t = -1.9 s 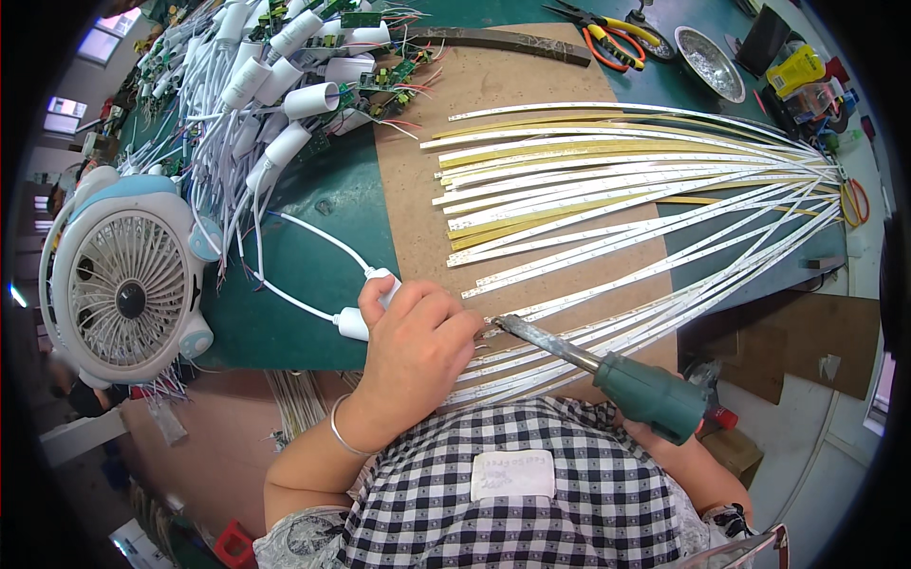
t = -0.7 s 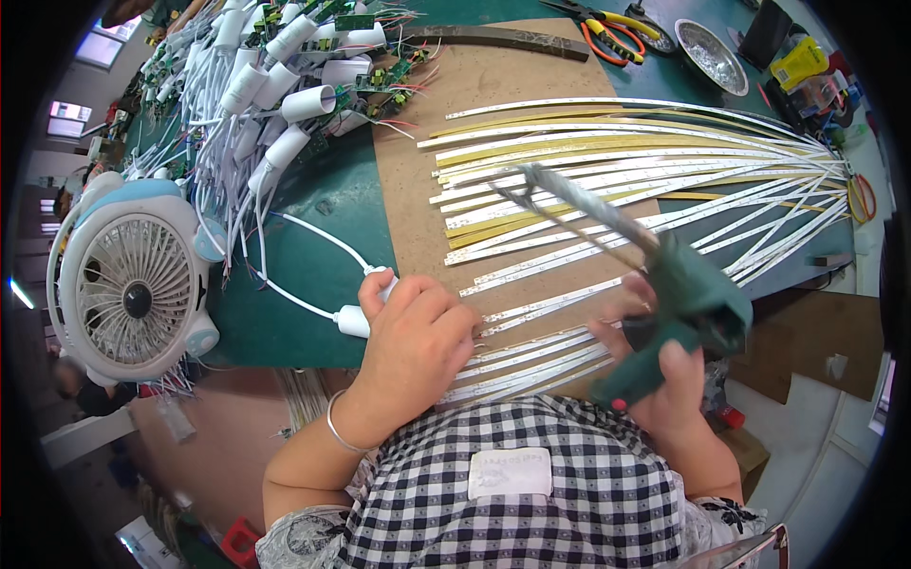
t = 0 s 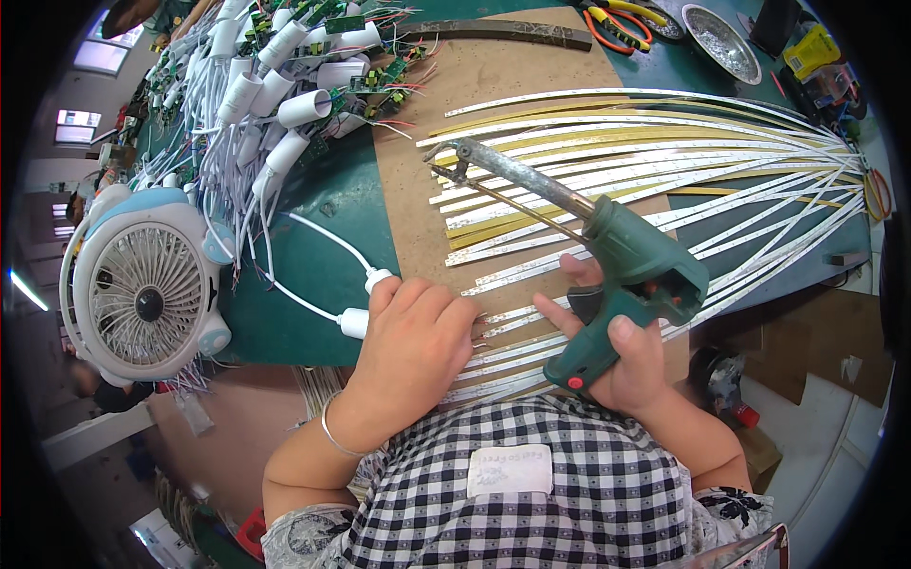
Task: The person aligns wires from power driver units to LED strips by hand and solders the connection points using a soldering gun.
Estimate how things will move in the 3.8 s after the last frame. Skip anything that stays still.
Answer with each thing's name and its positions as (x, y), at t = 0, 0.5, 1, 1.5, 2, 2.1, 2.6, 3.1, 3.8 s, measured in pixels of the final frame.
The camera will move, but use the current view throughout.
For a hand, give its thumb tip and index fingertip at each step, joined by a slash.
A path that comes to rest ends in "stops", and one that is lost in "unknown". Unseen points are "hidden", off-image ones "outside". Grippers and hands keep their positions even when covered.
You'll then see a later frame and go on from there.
green soldering gun: (619, 249) (620, 248) (617, 248) (696, 343) (636, 381) (635, 381) (671, 370) (691, 331) (630, 262)
pair of white LED strips: (548, 306) (550, 307) (550, 306) (638, 276) (638, 276) (638, 276) (638, 276) (638, 276) (562, 303)
right hand: (612, 320)/(600, 241) (611, 320)/(600, 242) (608, 319)/(598, 243) (672, 402)/(652, 344) (623, 422)/(620, 395) (623, 421)/(620, 395) (653, 418)/(637, 362) (668, 388)/(652, 318) (622, 334)/(605, 253)

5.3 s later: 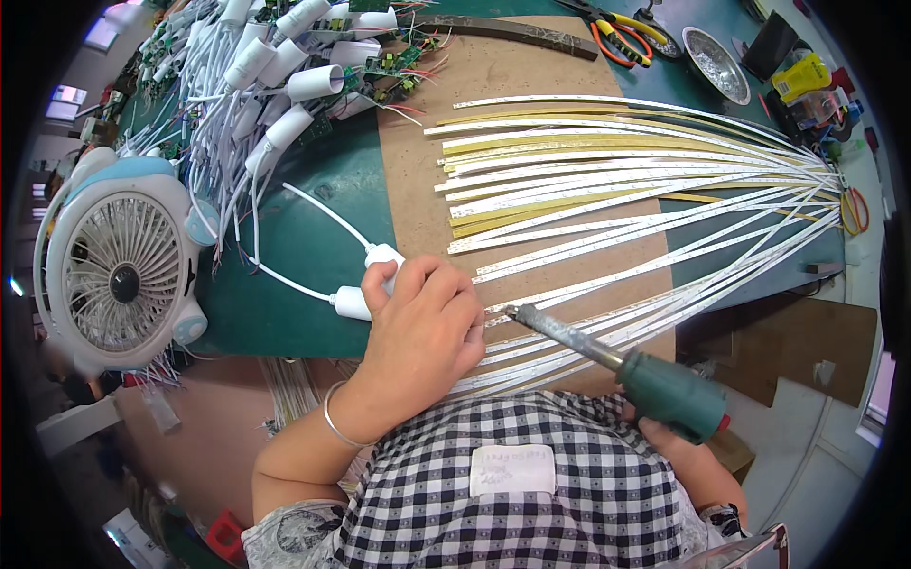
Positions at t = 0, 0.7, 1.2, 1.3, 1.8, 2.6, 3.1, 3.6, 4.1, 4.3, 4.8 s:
green soldering gun: (649, 380) (629, 383) (654, 370) (654, 370) (831, 243) (722, 231) (700, 227) (706, 248) (719, 245) (723, 243) (720, 259)
white power driver unit with cable: (384, 262) (386, 261) (386, 261) (386, 261) (387, 260) (386, 262) (393, 292) (373, 349) stops
white power driver unit with cable: (315, 84) (315, 84) (315, 84) (315, 84) (315, 84) (315, 84) (315, 84) (315, 84) (236, 99) (282, 239) (268, 277)
left hand: (468, 329)/(471, 319) (466, 327)/(470, 322) (468, 327)/(470, 319) (468, 327)/(470, 319) (465, 325)/(465, 322) (466, 329)/(469, 323) (416, 311)/(406, 272) (309, 219)/(287, 194) (238, 121)/(234, 106) (290, 248)/(280, 219) (347, 246)/(342, 224)
right hand: (631, 417)/(622, 381) (617, 419)/(614, 396) (641, 413)/(626, 369) (642, 413)/(626, 368) (807, 273)/(801, 237) (728, 272)/(692, 217) (698, 277)/(680, 213) (696, 300)/(681, 234) (713, 297)/(693, 234) (715, 294)/(697, 232) (711, 311)/(688, 245)

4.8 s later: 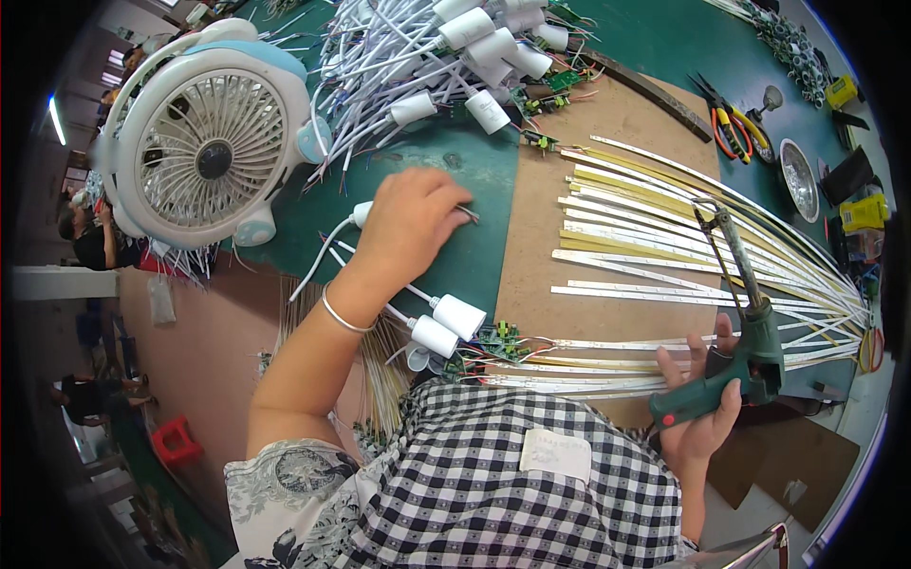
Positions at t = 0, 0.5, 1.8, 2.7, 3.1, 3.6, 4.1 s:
green soldering gun: (756, 341) (676, 304) (660, 291) (707, 396) (671, 406) (666, 399) (652, 396)
white power driver unit with cable: (369, 215) (494, 271) (491, 290) (455, 219) (449, 218) stops
pair of white LED strips: (648, 344) (604, 347) (593, 356) (670, 343) stops
left hand: (454, 217)/(459, 196) (569, 344)/(568, 339) (571, 355)/(573, 352) (530, 297)/(535, 291) (524, 291)/(537, 286) (527, 293)/(542, 290) (526, 297)/(542, 292)
right hand: (737, 380)/(734, 323) (626, 367)/(635, 333) (602, 358)/(612, 331) (656, 424)/(664, 386) (637, 437)/(641, 408) (635, 435)/(635, 407) (627, 436)/(634, 403)

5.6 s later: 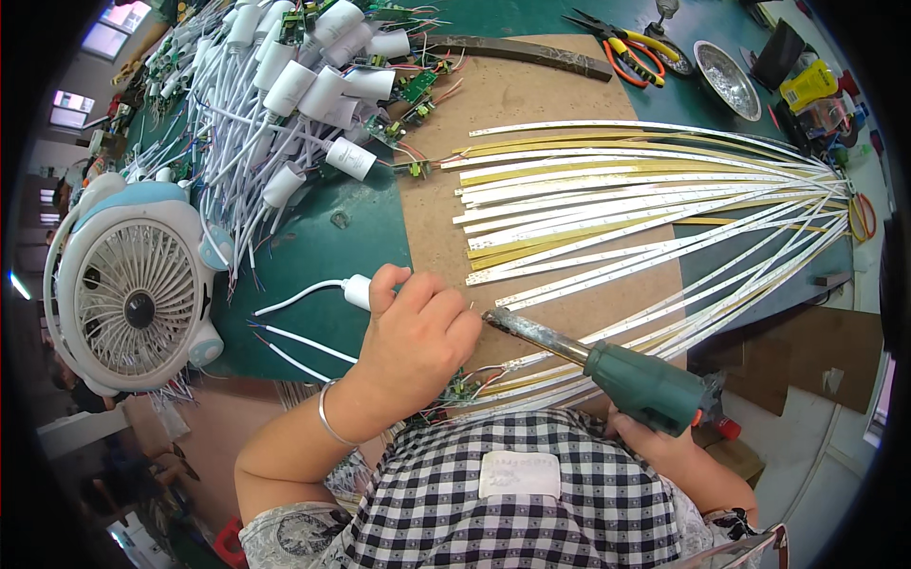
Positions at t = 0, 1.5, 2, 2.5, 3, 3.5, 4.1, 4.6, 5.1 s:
green soldering gun: (621, 373) (627, 231) (608, 248) (601, 250) (603, 248) (645, 378) (654, 372) (672, 351) (681, 342)
white power driver unit with cable: (362, 292) (361, 294) (366, 280) (357, 282) (357, 282) (361, 287) (360, 284) (360, 288) (354, 320)
left hand: (460, 332)/(463, 328) (459, 317)/(470, 306) (469, 341)/(477, 327) (466, 327)/(469, 321) (465, 322)/(467, 319) (468, 322)/(466, 323) (466, 321)/(464, 321) (471, 321)/(469, 318) (436, 222)/(430, 196)
right hand: (611, 428)/(607, 401) (610, 300)/(606, 227) (590, 318)/(593, 238) (582, 322)/(587, 240) (584, 327)/(585, 241) (625, 428)/(622, 388) (622, 421)/(622, 371) (644, 407)/(644, 351) (663, 395)/(654, 348)

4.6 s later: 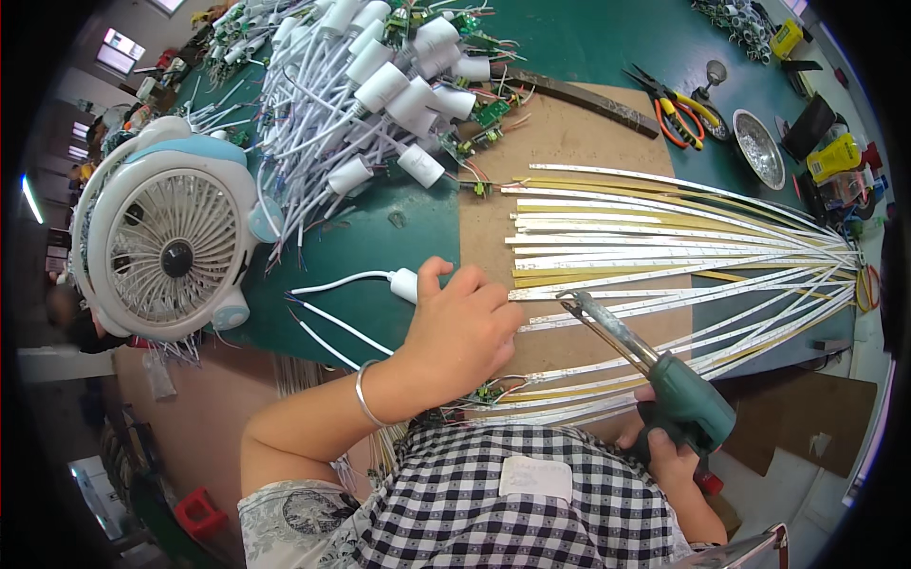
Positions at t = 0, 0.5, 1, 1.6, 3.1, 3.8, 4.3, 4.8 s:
green soldering gun: (678, 387) (687, 380) (688, 369) (687, 363) (695, 399) (647, 409) (640, 403) (643, 399)
white power driver unit with cable: (407, 286) (400, 313) stops
white power driver unit with cable: (420, 166) (415, 156) (407, 261) (428, 258) (447, 267) stops
left hand: (503, 334)/(502, 331) (489, 239)/(489, 214) (476, 317)/(482, 303) (497, 323)/(497, 318) (514, 327)/(514, 325) (510, 326)/(505, 322) stops
right hand: (646, 433)/(652, 384) (665, 424)/(661, 383) (664, 418)/(665, 371) (664, 409)/(661, 361) (653, 436)/(647, 405) (619, 450)/(628, 408) (619, 440)/(629, 401) (621, 437)/(632, 397)

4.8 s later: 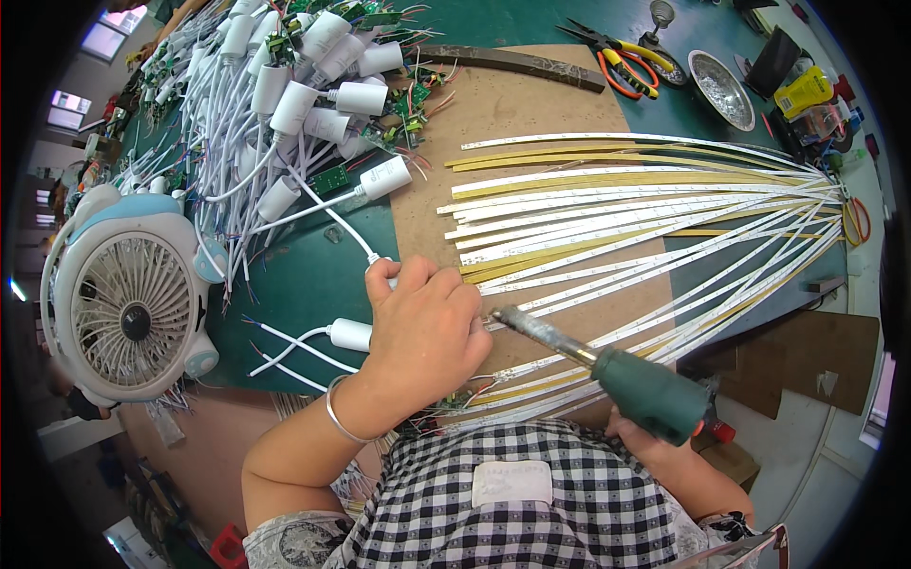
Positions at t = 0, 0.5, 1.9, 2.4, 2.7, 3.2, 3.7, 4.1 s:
green soldering gun: (629, 380) (625, 244) (623, 250) (621, 251) (619, 253) (617, 250) (618, 246) hidden
left hand: (468, 322)/(464, 322) (470, 323)/(462, 316) (473, 334)/(479, 327) (462, 341)/(478, 326) (462, 343)/(478, 327) (468, 334)/(481, 325) (473, 324)/(480, 316) (471, 331)/(486, 319)
right hand: (610, 424)/(616, 380) (611, 313)/(603, 239) (605, 324)/(602, 242) unknown

